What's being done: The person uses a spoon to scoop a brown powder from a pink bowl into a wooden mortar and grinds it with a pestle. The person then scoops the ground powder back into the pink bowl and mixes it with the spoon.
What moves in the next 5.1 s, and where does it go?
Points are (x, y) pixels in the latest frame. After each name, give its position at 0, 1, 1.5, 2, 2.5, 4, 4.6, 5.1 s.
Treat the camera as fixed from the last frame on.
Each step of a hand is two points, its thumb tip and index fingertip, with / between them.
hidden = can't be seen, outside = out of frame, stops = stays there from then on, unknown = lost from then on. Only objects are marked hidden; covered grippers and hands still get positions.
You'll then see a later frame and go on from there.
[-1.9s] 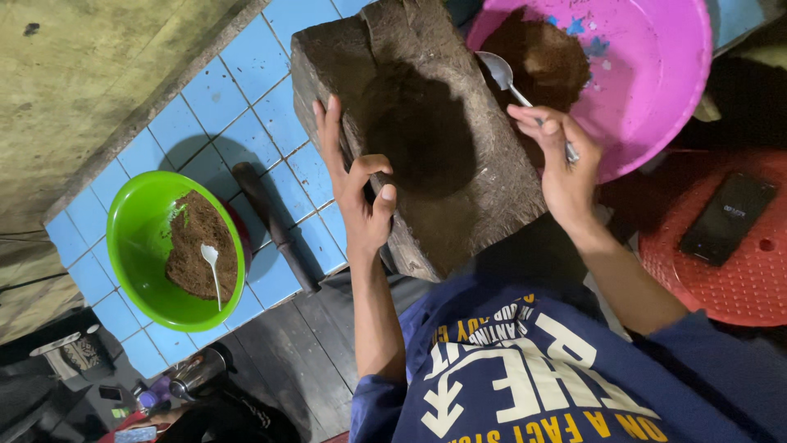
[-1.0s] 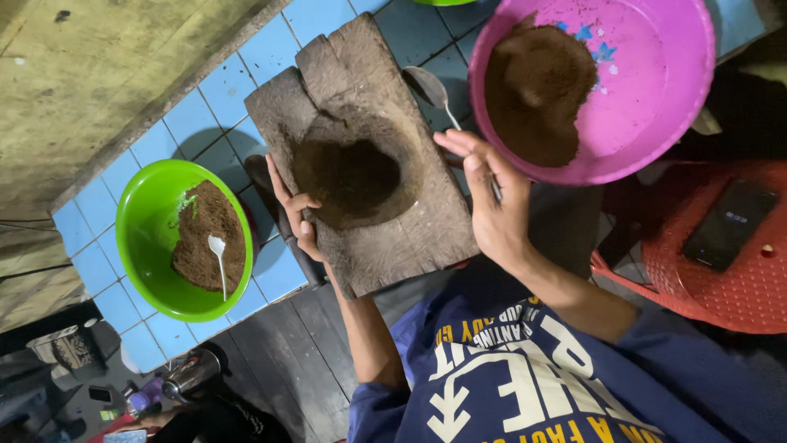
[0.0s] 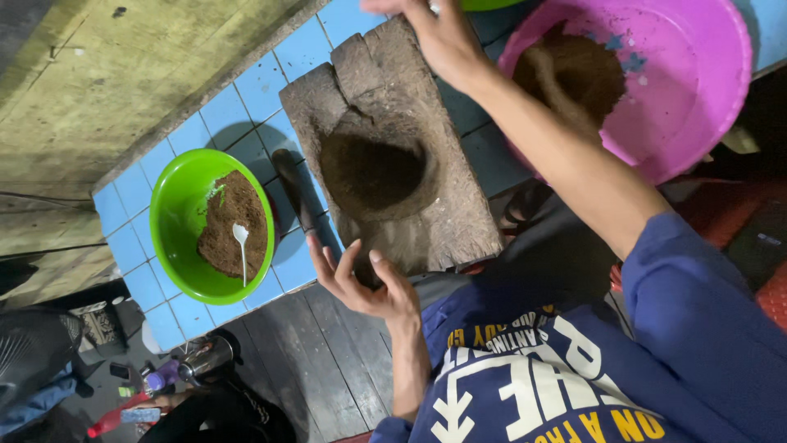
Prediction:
wooden mortar: (387, 158) (348, 153) (345, 148) (343, 141) stops
metal spoon: (467, 86) (449, 84) (464, 108) (603, 86) (668, 80) (606, 88) (616, 78) (651, 94)
left hand: (367, 255)/(361, 247) (258, 165)/(261, 149) (256, 129)/(262, 123) (347, 86)/(351, 66) (470, 136)/(439, 81) (465, 136)/(434, 93) stops

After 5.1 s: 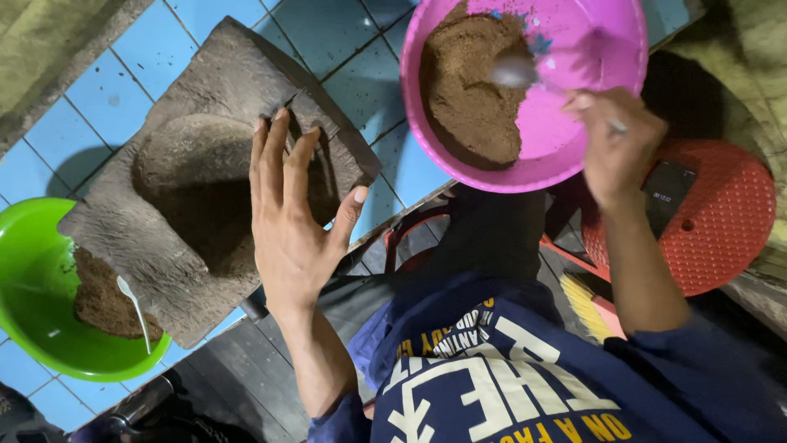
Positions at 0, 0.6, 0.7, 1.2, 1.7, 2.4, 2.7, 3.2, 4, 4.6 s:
metal spoon: (556, 90) (551, 101) (538, 114) (528, 89) (552, 83) (549, 22) (534, 1) (551, 12) (493, 56) (481, 59)
right hand: (576, 94)/(568, 98) (575, 108)/(561, 112) (561, 111)/(548, 117) (549, 88)/(549, 88) (577, 67)/(569, 85) (586, 16)/(589, 26) outside/(545, 9) (577, 12)/(563, 22) (501, 62)/(497, 48) (488, 61)/(488, 48)

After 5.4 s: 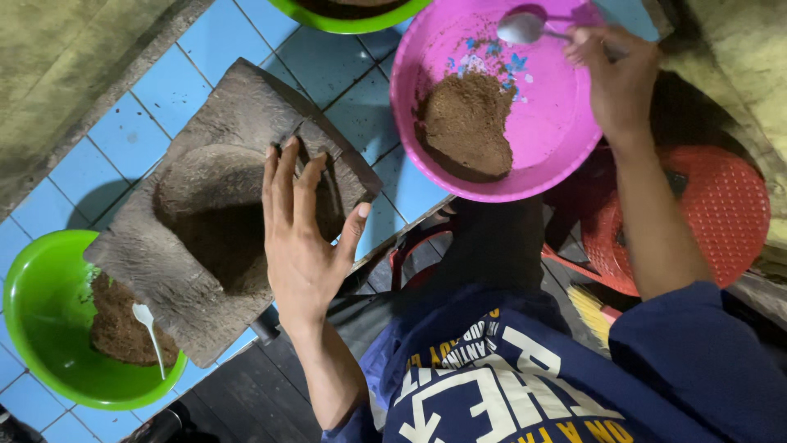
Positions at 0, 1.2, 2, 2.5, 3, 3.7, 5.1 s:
metal spoon: (561, 36) (553, 88) (554, 77) (569, 68) (567, 96) (591, 106) (531, 120)
right hand: (580, 35)/(567, 43) (565, 93)/(557, 97) (567, 85)/(560, 85) (580, 82)/(572, 85) (583, 113)/(573, 108) (611, 78)/(604, 93) (544, 112)/(540, 120)

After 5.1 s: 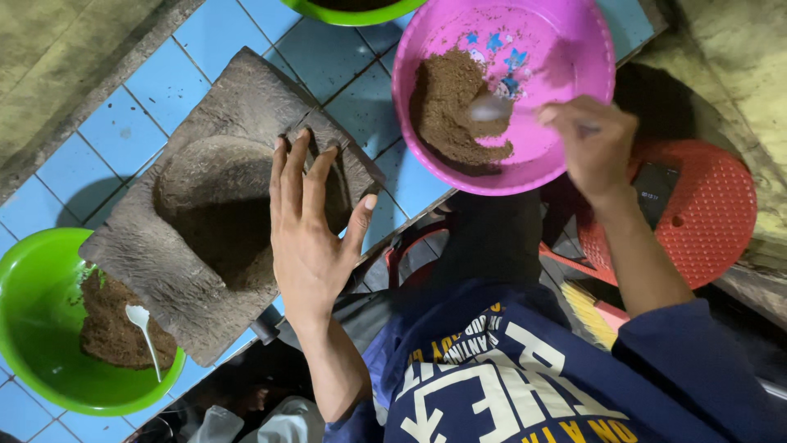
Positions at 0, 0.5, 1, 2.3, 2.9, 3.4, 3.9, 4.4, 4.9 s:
metal spoon: (531, 114) (525, 85) (518, 91) (501, 102) (503, 107) (519, 120) (580, 116) (521, 99) (556, 118)
left hand: (372, 195)/(335, 150) (372, 195)/(335, 151) (373, 194)/(334, 148) (351, 189)/(327, 151) (348, 188)/(325, 153) (344, 189)/(324, 153) stops
right hand: (545, 106)/(541, 114) (542, 82)/(534, 89) (532, 88)/(526, 105) (516, 94)/(511, 106) (516, 110)/(511, 108) (530, 110)/(520, 118) (601, 73)/(590, 97) (526, 70)/(518, 86) (580, 66)/(569, 86)

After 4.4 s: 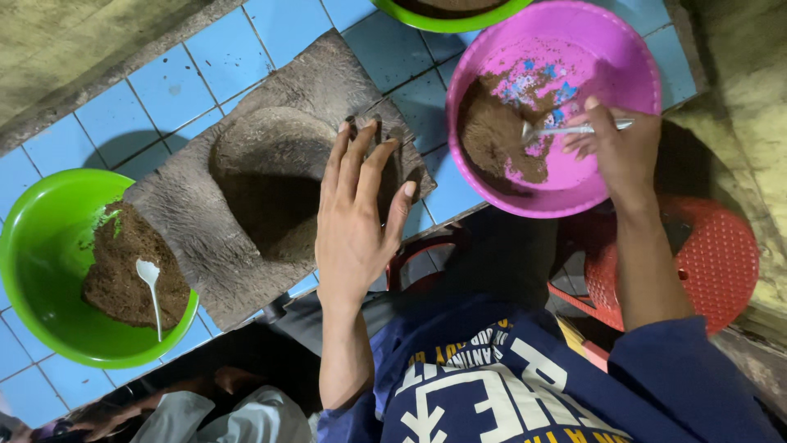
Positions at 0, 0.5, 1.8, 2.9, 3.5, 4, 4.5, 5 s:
metal spoon: (572, 129) (600, 153) (576, 69) (587, 68) (569, 102) (544, 131) (546, 118) (549, 76)
right hand: (584, 103)/(572, 116) (635, 109)/(618, 126) (602, 60)/(590, 76) (614, 66)/(604, 92) (592, 94)/(585, 103) (572, 117)/(565, 130) (572, 110)/(565, 123) (573, 80)/(571, 86)

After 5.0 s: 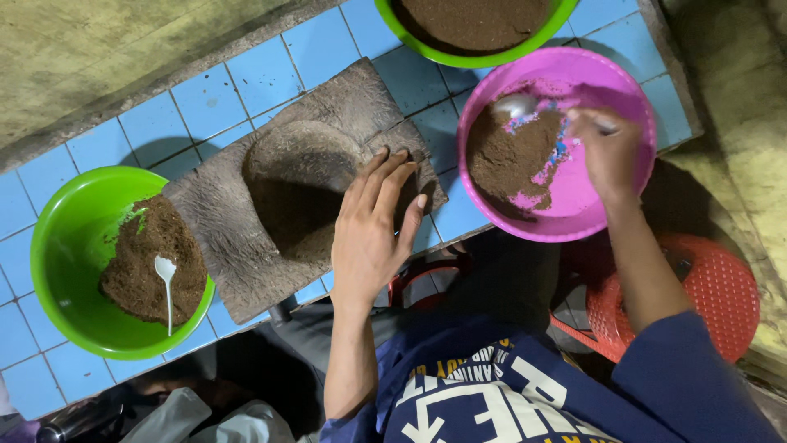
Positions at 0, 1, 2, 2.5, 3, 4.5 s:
metal spoon: (555, 112) (598, 114) (550, 156) (556, 144) (550, 142) (606, 190)
right hand: (576, 117)/(575, 122) (617, 116)/(612, 119) (559, 161)/(555, 162) (579, 145)/(563, 146) (569, 142)/(564, 146) (617, 192)/(604, 197)

